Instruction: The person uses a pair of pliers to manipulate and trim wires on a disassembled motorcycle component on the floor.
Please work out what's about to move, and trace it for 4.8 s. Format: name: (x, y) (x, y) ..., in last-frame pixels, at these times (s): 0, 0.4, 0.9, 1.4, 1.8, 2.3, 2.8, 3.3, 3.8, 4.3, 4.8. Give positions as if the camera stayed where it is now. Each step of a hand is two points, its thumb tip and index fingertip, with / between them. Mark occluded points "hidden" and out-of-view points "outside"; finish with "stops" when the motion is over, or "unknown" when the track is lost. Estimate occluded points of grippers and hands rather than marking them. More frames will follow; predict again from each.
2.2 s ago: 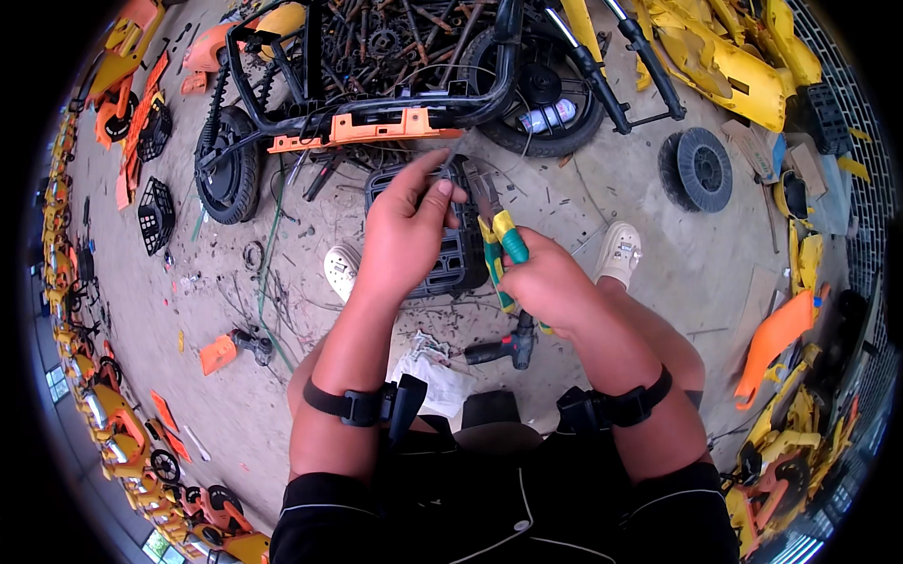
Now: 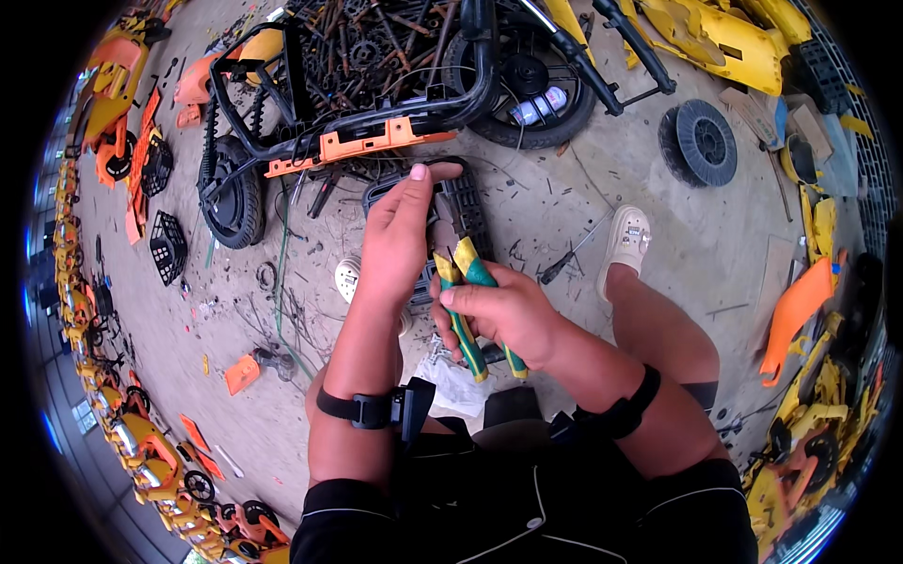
pliers with green and yellow handles: (459, 264) (457, 261) (459, 248) (492, 216) (454, 244) (459, 242) (483, 218) stops
short piece of grey cable: hidden hidden (436, 205) (425, 211) (407, 200) (400, 195) (404, 199) (433, 195) stops
left hand: (417, 167)/(454, 176) (421, 168)/(458, 176) (445, 207)/(463, 179) (449, 208)/(441, 185) (433, 202)/(448, 169) (424, 189)/(436, 180) (438, 188)/(441, 170) (448, 202)/(447, 183) (443, 203)/(445, 186) (445, 203)/(442, 194) (445, 200)/(441, 192)
right hand: (446, 294)/(432, 290) (444, 296)/(432, 289) (454, 299)/(436, 271) (493, 255)/(488, 231) (460, 301)/(431, 270) (473, 308)/(426, 270) (484, 266)/(468, 231) (486, 266)/(474, 234) (492, 265)/(482, 226) stops

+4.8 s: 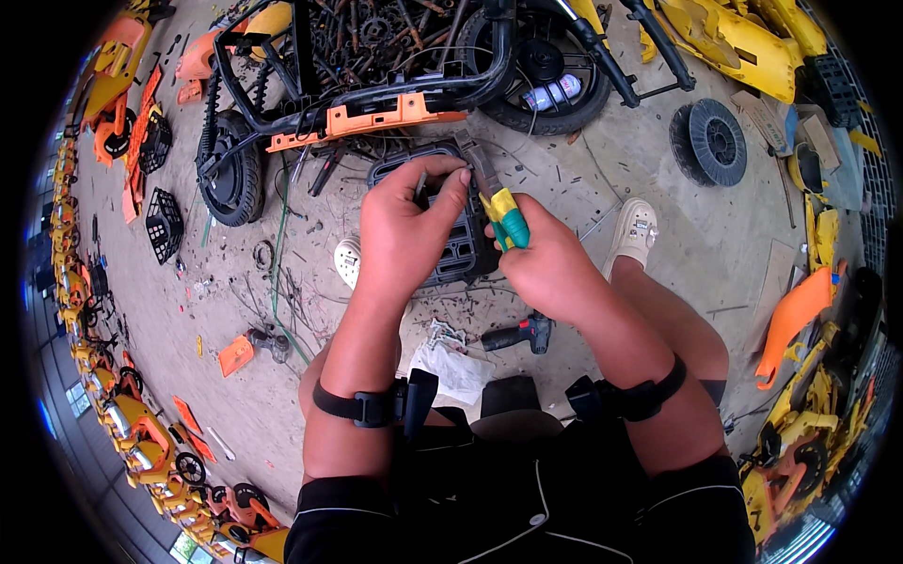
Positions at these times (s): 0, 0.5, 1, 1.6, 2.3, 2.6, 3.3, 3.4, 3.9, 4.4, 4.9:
pliers with green and yellow handles: (501, 207) (500, 209) (496, 217) (500, 207) (542, 174) (528, 183) (520, 189) (518, 192) (521, 194) (517, 190) (494, 207)
short piece of grey cable: (443, 175) (442, 177) (444, 184) (442, 175) (425, 175) (412, 170) (416, 169) (418, 169) (416, 169) (415, 170) (441, 171)
left hand: (463, 179)/(458, 171) (461, 180)/(458, 175) (460, 186)/(456, 187) (462, 178)/(461, 175) (451, 172)/(449, 170) (441, 157)/(444, 157) (444, 155)/(449, 157) (446, 155)/(451, 157) (436, 156)/(446, 154) (447, 158)/(449, 155) (471, 168)/(462, 167)
right hand: (510, 251)/(500, 211) (514, 253)/(501, 215) (513, 260)/(505, 219) (507, 242)/(507, 213) (540, 218)/(535, 184) (534, 227)/(523, 197) (530, 234)/(524, 202) (528, 236)/(522, 206) (527, 235)/(530, 209) (523, 233)/(519, 189) (488, 254)/(479, 219)

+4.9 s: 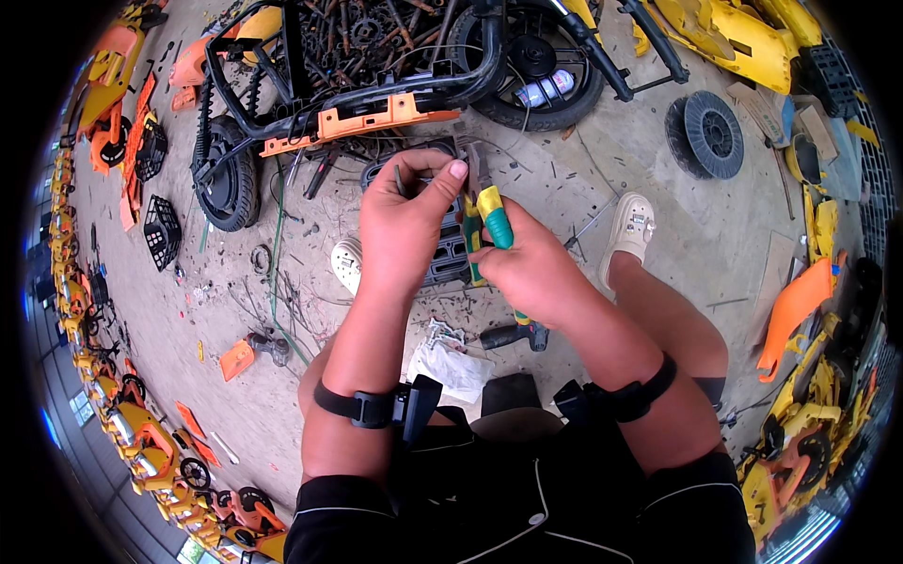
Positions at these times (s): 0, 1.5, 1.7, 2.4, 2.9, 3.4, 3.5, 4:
pliers with green and yellow handles: (485, 206) (481, 204) (481, 203) (482, 205) (481, 202) (474, 208) (477, 211) (501, 235)
short piece of grey cable: (430, 172) (425, 183) (425, 183) (427, 184) (420, 185) (410, 193) (414, 195) (439, 220)
left hand: (460, 167)/(452, 167) (455, 179)/(453, 172) (454, 178)/(451, 172) (453, 179)/(451, 175) (450, 178)/(447, 172) (438, 189)/(437, 181) (439, 195)/(438, 186) (460, 223)/(457, 210)
right hand: (480, 254)/(471, 219) (490, 248)/(478, 212) (490, 248)/(478, 212) (492, 252)/(477, 209) (466, 243)/(478, 202) (464, 237)/(478, 202) (466, 239)/(479, 206) (485, 263)/(500, 232)

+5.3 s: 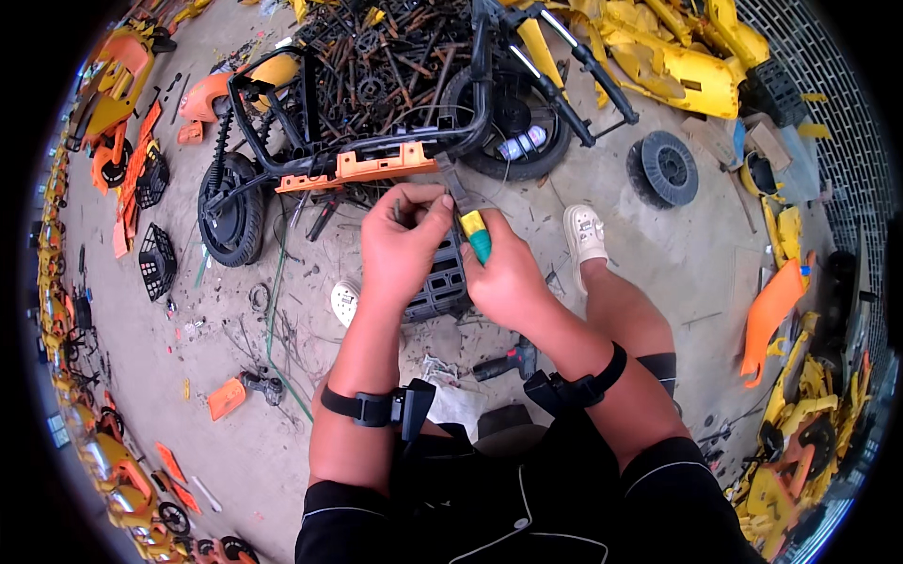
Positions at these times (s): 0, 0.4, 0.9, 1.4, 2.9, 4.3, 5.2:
pliers with green and yellow handles: (473, 224) (493, 221) (509, 216) (539, 196) (506, 215) stops
short piece of grey cable: (427, 206) (446, 200) (469, 197) (479, 205) (469, 199) (458, 204) (469, 199)
left hand: (448, 200)/(445, 198) (470, 197)/(465, 194) (490, 194)/(482, 187) (487, 207)/(486, 201) (484, 194)/(480, 199) (476, 203)/(474, 206) (483, 196)/(483, 202)
right hand: (468, 248)/(477, 223) (489, 243)/(497, 222) (500, 239)/(509, 219) (526, 224)/(529, 212) (501, 239)/(511, 226) (519, 244)/(519, 218) (508, 247)/(508, 227)

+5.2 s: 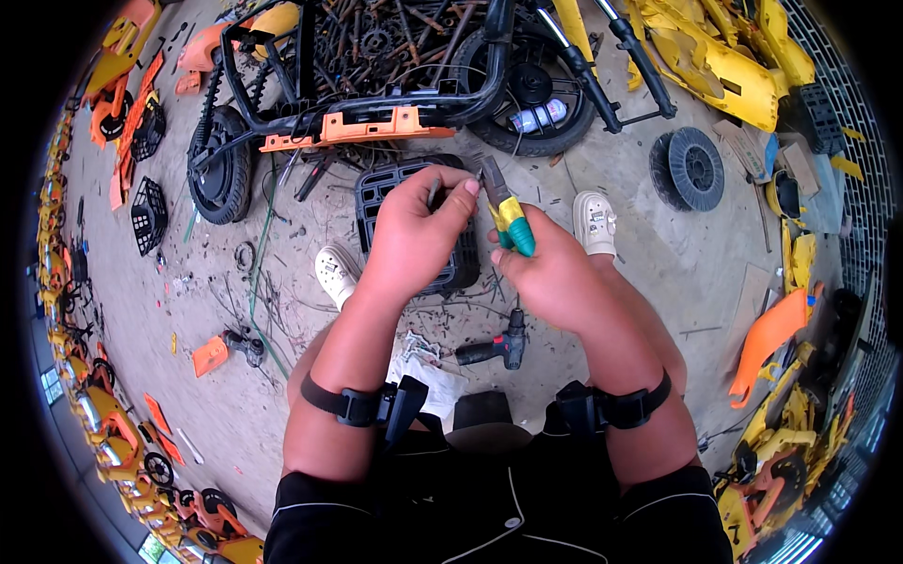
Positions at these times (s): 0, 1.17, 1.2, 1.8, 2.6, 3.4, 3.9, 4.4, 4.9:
left hand: (474, 187)/(474, 194) (474, 187)/(470, 195) (474, 187)/(470, 195) (469, 186)/(466, 192) (460, 190)/(454, 187) (455, 187)/(450, 182) (464, 180)/(469, 175) (467, 180)/(467, 172) (464, 185)/(461, 175)
right hand: (498, 252)/(502, 225) (482, 258)/(484, 230) (482, 258)/(483, 230) (485, 255)/(492, 221) (463, 247)/(476, 217) (490, 224)/(499, 204) (496, 247)/(492, 217) (495, 250)/(492, 219) (495, 249)/(495, 207)

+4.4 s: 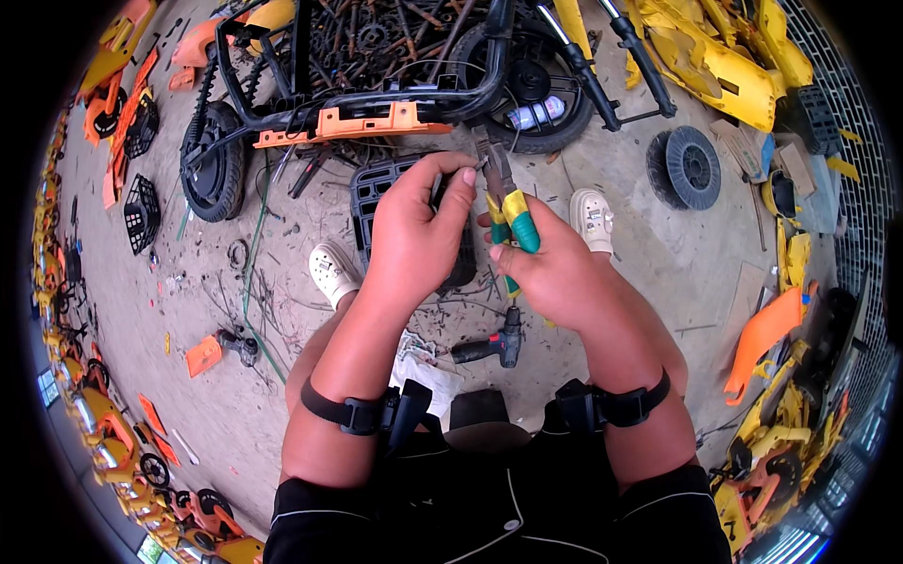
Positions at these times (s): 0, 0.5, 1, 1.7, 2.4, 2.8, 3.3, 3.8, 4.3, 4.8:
pliers with green and yellow handles: (509, 207) (507, 208) (503, 210) (502, 209) (507, 209) (504, 208) (502, 214) (532, 194) (532, 197) (532, 202)
short piece of grey cable: (459, 176) (454, 179) (456, 181) (456, 183) (456, 186) (457, 187) (466, 193) (430, 185) (457, 176) (471, 177)
left hand: (470, 177)/(469, 169) (466, 183)/(462, 172) (466, 188)/(459, 175) (466, 184)/(458, 176) (467, 186)/(460, 185) (466, 187)/(460, 186) (461, 212)/(458, 197) (444, 183)/(440, 176) (482, 168)/(485, 166) (495, 169)/(497, 166)
right hand: (496, 249)/(493, 218) (497, 248)/(496, 206) (491, 251)/(491, 210) (493, 243)/(497, 212) (488, 235)/(504, 208) (488, 233)/(501, 206) (490, 231)/(501, 213) (511, 219)/(523, 196) (521, 225)/(534, 198) (523, 231)/(534, 205)

